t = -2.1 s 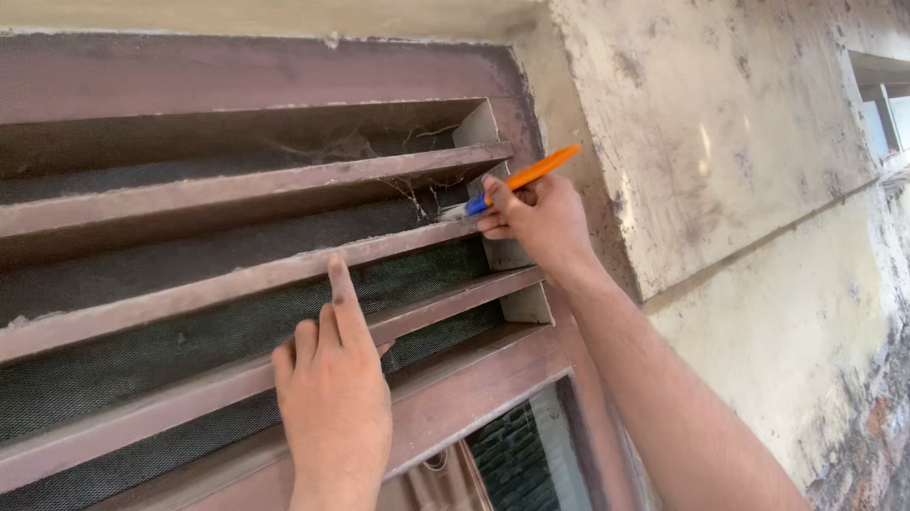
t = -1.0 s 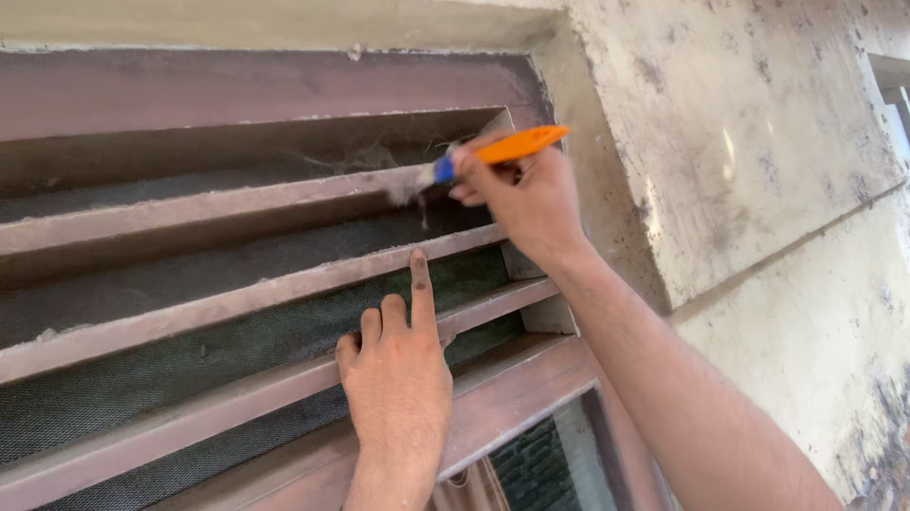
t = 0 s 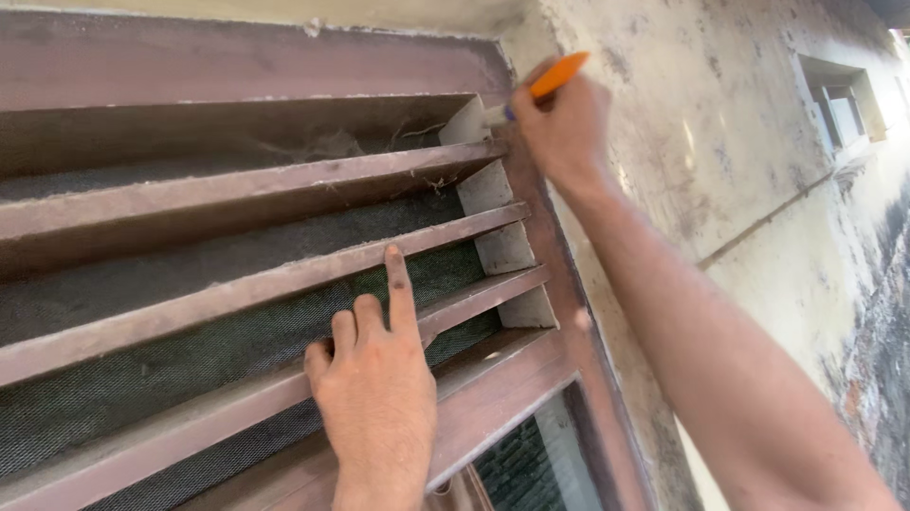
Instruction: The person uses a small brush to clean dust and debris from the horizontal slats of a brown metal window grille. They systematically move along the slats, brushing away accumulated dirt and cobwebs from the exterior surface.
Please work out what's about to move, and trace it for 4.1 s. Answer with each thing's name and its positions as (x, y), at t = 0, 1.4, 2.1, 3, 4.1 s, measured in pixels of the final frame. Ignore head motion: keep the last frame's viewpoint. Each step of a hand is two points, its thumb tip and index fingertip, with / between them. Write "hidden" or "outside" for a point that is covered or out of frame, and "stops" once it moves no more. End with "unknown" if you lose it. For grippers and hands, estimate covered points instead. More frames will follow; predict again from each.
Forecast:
small orange and blue paintbrush: (533, 92) (507, 172) (508, 178) (481, 194) (290, 237)
left hand: (403, 346)/(392, 252) (403, 348)/(393, 251) (404, 345)/(391, 255) (312, 412)/(199, 305) (306, 417)/(199, 314)
right hand: (521, 85)/(520, 91) (485, 177)/(486, 165) (493, 174)/(487, 195) (461, 184)/(455, 194) (246, 228)/(266, 255)

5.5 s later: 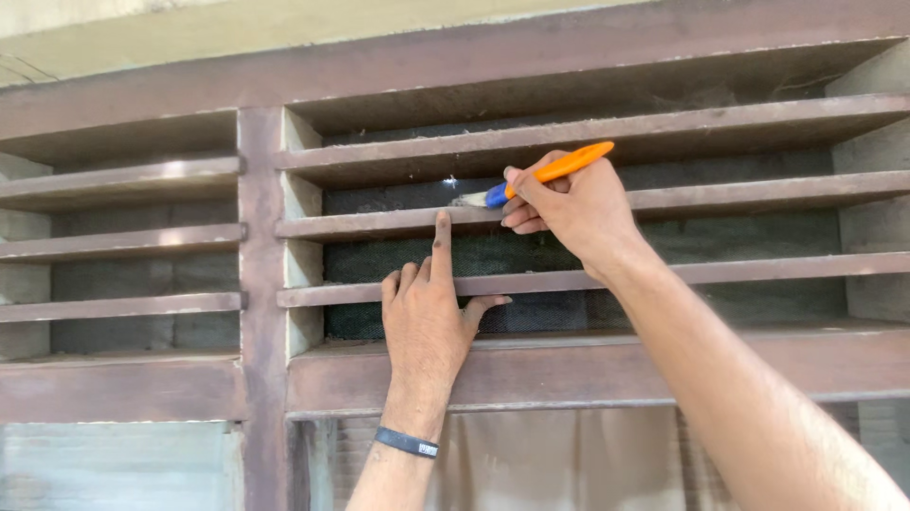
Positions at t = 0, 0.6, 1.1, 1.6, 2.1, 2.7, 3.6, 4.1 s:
small orange and blue paintbrush: (533, 177) (583, 250) (707, 236) outside outside outside outside outside
left hand: (501, 306)/(437, 217) (499, 304)/(437, 217) (485, 310)/(433, 218) (480, 310)/(419, 227) (558, 308)/(515, 222) (848, 282)/(821, 202) (791, 285)/(793, 258) (790, 281)/(783, 257)
right hand: (509, 172)/(511, 187) (565, 246)/(571, 239) (685, 231)/(699, 222) outside outside outside outside outside

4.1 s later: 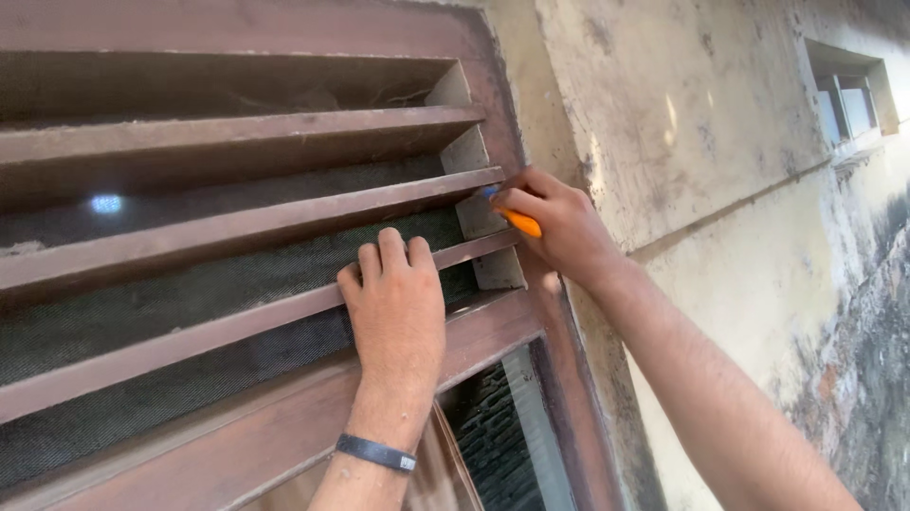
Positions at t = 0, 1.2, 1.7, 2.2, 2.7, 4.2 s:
small orange and blue paintbrush: (513, 214) (305, 151) (204, 164) (64, 165) (98, 172) outside
left hand: (425, 276)/(416, 254) outside outside outside outside outside
right hand: (506, 219)/(499, 205) (269, 168)/(295, 166) (165, 191)/(200, 183) (18, 197)/(75, 195) (56, 190)/(122, 197) outside

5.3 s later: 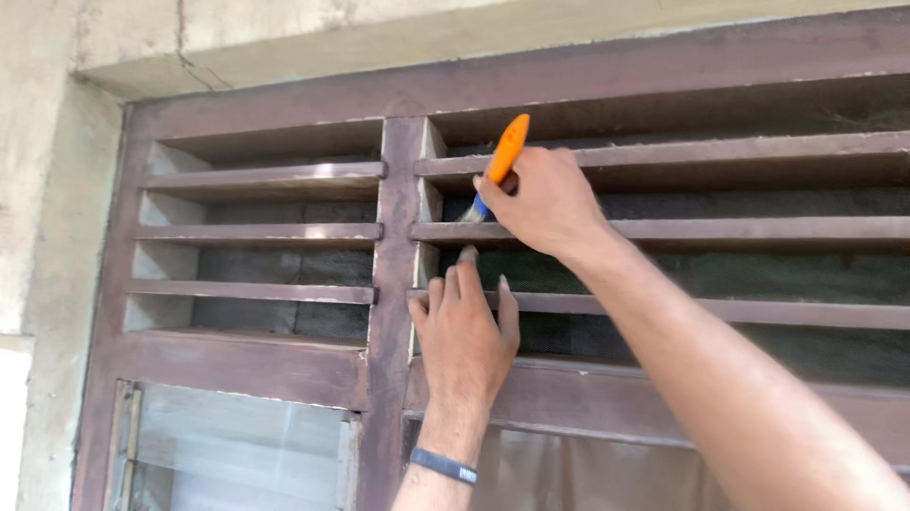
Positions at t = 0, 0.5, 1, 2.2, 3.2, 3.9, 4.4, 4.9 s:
small orange and blue paintbrush: (496, 172) (458, 175) (478, 167) (530, 267) (456, 278) (464, 182) (610, 159) (617, 155)
left hand: (502, 291)/(470, 258) (492, 285)/(462, 244) (495, 285)/(455, 239) (493, 293)/(479, 283) (432, 318)/(424, 290) (432, 323)/(430, 284) (500, 274)/(482, 221) (503, 280)/(480, 225)
right hand: (479, 191)/(493, 190) (435, 185)/(453, 189) (453, 181)/(462, 194) (537, 275)/(518, 260) (458, 272)/(445, 266) (453, 193)/(469, 187) (586, 187)/(621, 175) (609, 171)/(636, 178)

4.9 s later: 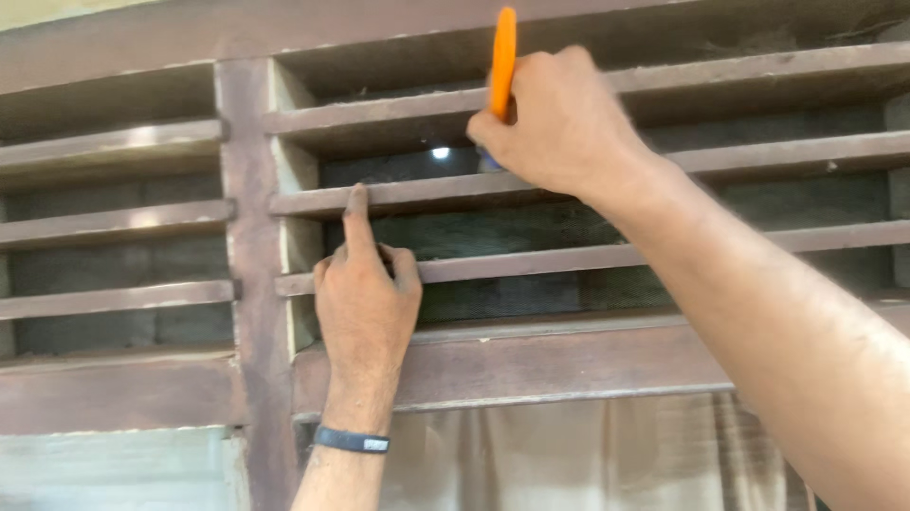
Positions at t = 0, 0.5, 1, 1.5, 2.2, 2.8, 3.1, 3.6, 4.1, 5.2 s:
small orange and blue paintbrush: (499, 94) (542, 98) (635, 89) (720, 105) (639, 98) (317, 181) (323, 217) (460, 186) (654, 171) (882, 185)
left hand: (392, 251)/(354, 189) (389, 252)/(356, 193) (393, 250)/(357, 187) (391, 252)/(354, 189) (409, 249)/(366, 196) (412, 300)/(402, 268) (316, 332)/(279, 287) (412, 317)/(387, 266) (568, 290)/(565, 253) (749, 227)/(736, 160)
right hand: (492, 114)/(523, 121) (519, 116)/(543, 123) (614, 108)/(623, 117) (691, 120)/(690, 128) (601, 109)/(606, 122) (294, 198)/(300, 189) (309, 245)/(329, 239) (442, 205)/(465, 222) (632, 185)/(646, 207) (850, 195)/(857, 172)

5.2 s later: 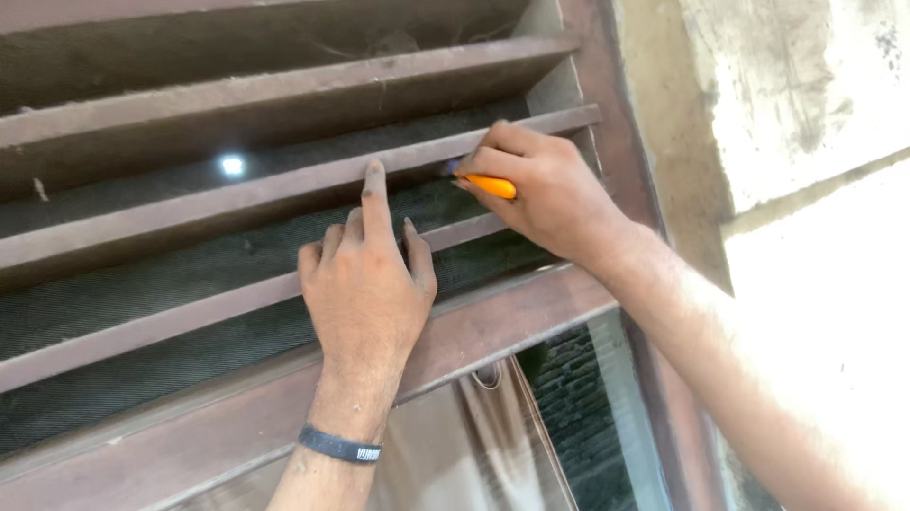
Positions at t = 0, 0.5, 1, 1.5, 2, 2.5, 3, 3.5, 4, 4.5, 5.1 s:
small orange and blue paintbrush: (481, 180) (365, 219) (249, 255) (66, 192) outside outside outside outside outside outside outside
left hand: (405, 234)/(369, 170) (181, 274)/(167, 264) (120, 300)/(87, 280) outside outside outside outside outside outside outside outside
right hand: (463, 192)/(458, 171) (359, 228)/(352, 212) (261, 269)/(214, 248) (23, 200)/(41, 194) outside outside outside outside outside outside outside

